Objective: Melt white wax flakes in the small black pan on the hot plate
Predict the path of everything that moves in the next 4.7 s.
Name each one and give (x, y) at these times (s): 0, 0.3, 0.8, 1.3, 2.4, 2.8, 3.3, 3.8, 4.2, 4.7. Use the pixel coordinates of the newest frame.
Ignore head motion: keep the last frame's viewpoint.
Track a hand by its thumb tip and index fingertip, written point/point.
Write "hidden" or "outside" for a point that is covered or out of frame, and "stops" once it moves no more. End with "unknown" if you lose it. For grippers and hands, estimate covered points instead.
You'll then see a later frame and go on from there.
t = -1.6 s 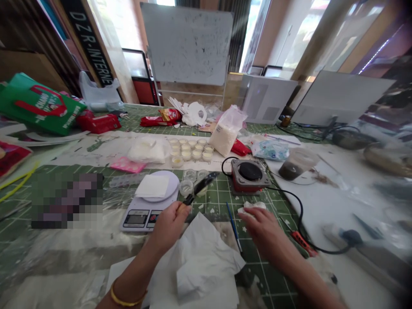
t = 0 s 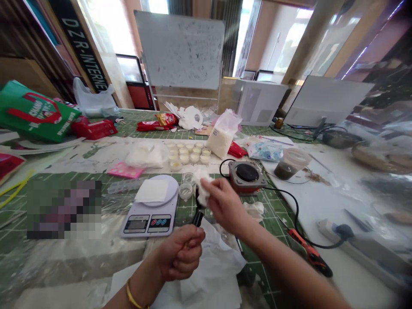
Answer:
small black pan with wooden handle: (200, 203) (201, 205) (194, 190) (196, 193) (199, 191) (198, 190) (201, 209) (207, 202) (207, 200) (206, 195)
crumpled white tissue: (202, 185) (197, 188) (203, 218) (218, 181) (200, 203) (199, 202) (196, 191) (210, 180) (216, 203) (237, 209)
left hand: (201, 232)/(191, 244) (203, 237)/(190, 247) (192, 244)/(180, 252) (189, 249)/(177, 261) (197, 247)/(185, 253) (199, 247)/(184, 253) (207, 254)/(189, 258) (212, 261)/(197, 262) (215, 259)/(201, 258) (199, 238)/(191, 240)
right hand: (212, 196)/(200, 181) (208, 194)/(198, 185) (203, 213)/(200, 211) (223, 191)/(220, 181) (211, 214)/(202, 203) (208, 210)/(202, 200) (205, 200)/(197, 189) (216, 182)/(210, 179) (214, 199)/(214, 212) (245, 212)/(241, 217)

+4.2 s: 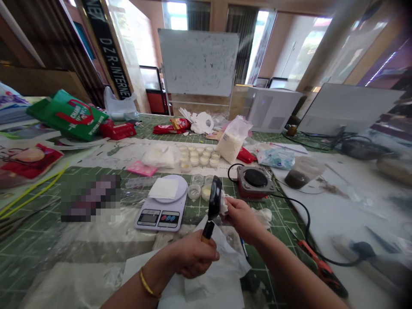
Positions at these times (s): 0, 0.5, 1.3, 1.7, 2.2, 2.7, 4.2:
small black pan with wooden handle: (214, 200) (214, 196) (156, 171) (139, 177) (145, 179) (145, 181) (164, 180)
crumpled white tissue: (223, 203) (243, 209) (253, 262) (253, 262) (253, 262) hidden hidden
small clear cup of wax: (206, 193) (205, 192) (204, 191) (202, 188) (196, 162) (192, 166) (191, 166)
left hand: (219, 257)/(206, 255) (205, 236)/(197, 237) (176, 192)/(174, 205) (166, 191)/(166, 206) (169, 192)/(170, 207) (169, 193)/(171, 208) (164, 201)/(155, 211)
right hand: (221, 199)/(221, 211) (250, 211)/(246, 216) (204, 194)/(208, 183) (204, 192)/(207, 183) (198, 166)/(203, 156) (194, 167)/(198, 157) (180, 204)/(178, 191)

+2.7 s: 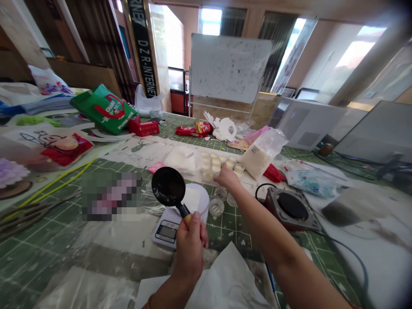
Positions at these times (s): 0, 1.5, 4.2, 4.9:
small black pan with wooden handle: (169, 189) (189, 190) (189, 200) (189, 200)
left hand: (198, 211)/(198, 230) (192, 222)/(181, 230) (176, 157)/(174, 154) (168, 148)/(165, 149)
right hand: (218, 178)/(223, 167) (206, 224)/(203, 206) (197, 152)/(196, 155) (206, 151)/(204, 153)

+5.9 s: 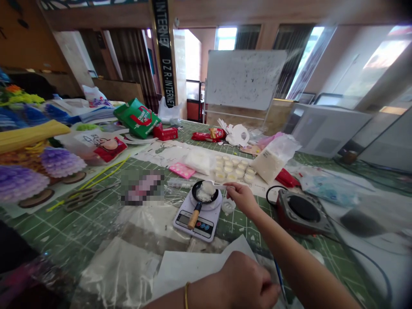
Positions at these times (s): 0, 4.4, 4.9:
white plastic spoon: (213, 185) (295, 151) (300, 143)
right hand: (228, 188)/(223, 187) (301, 146)/(298, 149) unknown

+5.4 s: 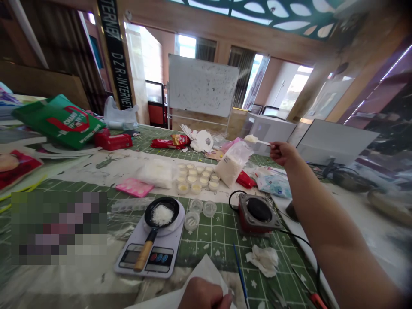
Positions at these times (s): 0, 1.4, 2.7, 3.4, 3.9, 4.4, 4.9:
white plastic spoon: (256, 141) (172, 199) (179, 192) hidden hidden hidden hidden
left hand: (226, 297)/outside outside (227, 306)/outside (225, 298)/outside (225, 293)/outside (155, 256)/(143, 247) (154, 245)/(143, 271)
right hand: (269, 143)/(269, 145) (186, 194)/(185, 196) (196, 189)/(199, 190) unknown

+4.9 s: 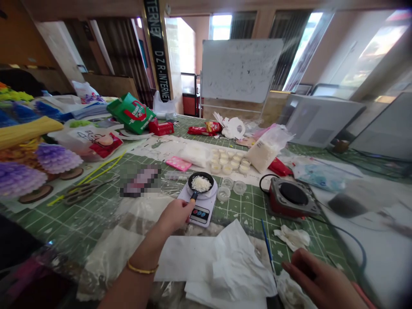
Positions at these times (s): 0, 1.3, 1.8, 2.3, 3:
small black pan with wooden handle: (200, 185) (206, 163) (285, 185) (299, 193) (295, 194)
left hand: (197, 200)/(190, 215) (200, 182)/(196, 198) (287, 199)/(281, 214) (312, 209)/(308, 224) (256, 180)/(265, 189)
right hand: (283, 266)/(295, 278) (213, 206)/(207, 195) (276, 264)/(270, 265) unknown

